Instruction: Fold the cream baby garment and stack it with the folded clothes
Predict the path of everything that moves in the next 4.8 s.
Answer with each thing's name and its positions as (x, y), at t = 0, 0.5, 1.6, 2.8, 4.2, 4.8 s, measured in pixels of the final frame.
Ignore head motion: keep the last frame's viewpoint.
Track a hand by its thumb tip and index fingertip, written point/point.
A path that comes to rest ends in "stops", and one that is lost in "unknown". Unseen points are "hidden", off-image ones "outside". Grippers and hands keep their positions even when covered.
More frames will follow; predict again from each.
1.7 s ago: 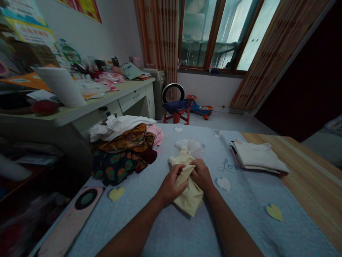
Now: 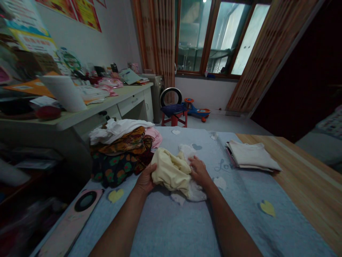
cream baby dress with white tulle hem: (175, 172) (183, 185) (183, 186) (188, 164) (187, 169) (186, 168)
left hand: (159, 164)/(162, 156) (159, 167)/(160, 156) (162, 166)/(171, 151) (169, 178)/(171, 167) (170, 177)/(172, 173) (175, 182)/(178, 177)
right hand: (189, 168)/(188, 168) (203, 168)/(206, 176) (189, 170)/(191, 173) (211, 169)/(213, 171) (207, 182)/(206, 179) (205, 179)/(200, 177)

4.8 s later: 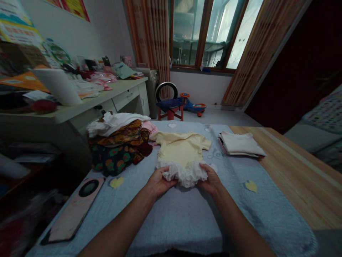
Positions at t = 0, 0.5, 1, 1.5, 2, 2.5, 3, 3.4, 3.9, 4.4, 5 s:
cream baby dress with white tulle hem: (181, 156) (183, 157) (184, 166) stops
left hand: (171, 168)/(174, 164) (173, 176)/(175, 169) (166, 194)/(165, 197) (171, 177)/(174, 170) (167, 152)/(169, 151) (170, 141)/(168, 139) (170, 139)/(168, 139) (172, 143)/(170, 142) (169, 131)/(169, 130) (176, 141)/(176, 135) (178, 148)/(176, 141)
right hand: (198, 164)/(193, 163) (197, 172)/(194, 164) (206, 191)/(202, 186) (197, 173)/(195, 163) (203, 155)/(202, 155) (203, 142)/(204, 142) (208, 139)/(207, 139) (200, 138)/(200, 138) (200, 137)/(198, 137) (193, 139)/(193, 136) (194, 142)/(197, 137)

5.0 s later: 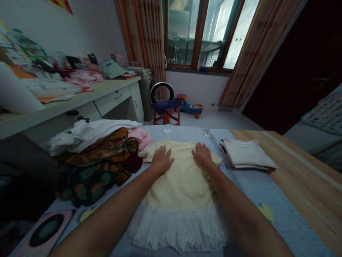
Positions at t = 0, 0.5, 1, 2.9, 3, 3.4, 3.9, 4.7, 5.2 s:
left hand: (174, 159)/(171, 150) (171, 172)/(171, 162) (151, 196)/(153, 178) (163, 209)/(168, 201) unknown
right hand: (192, 151)/(196, 144) (202, 157)/(202, 150) (212, 170)/(211, 168) (208, 217)/(201, 208) (207, 215)/(201, 209) (204, 225)/(200, 208) (219, 234)/(216, 219) (191, 189)/(196, 175) (182, 165)/(182, 157)

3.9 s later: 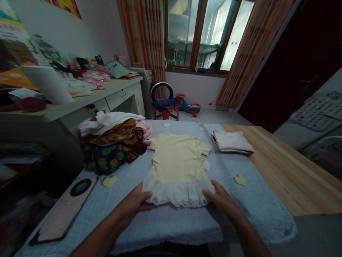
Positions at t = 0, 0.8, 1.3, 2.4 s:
left hand: (154, 191)/(155, 183) (166, 181)/(168, 167) (175, 155)/(175, 148) (175, 142)/(170, 136)
right hand: (204, 189)/(203, 183) (186, 167)/(190, 158) (179, 150)/(180, 145) (187, 141)/(189, 137)

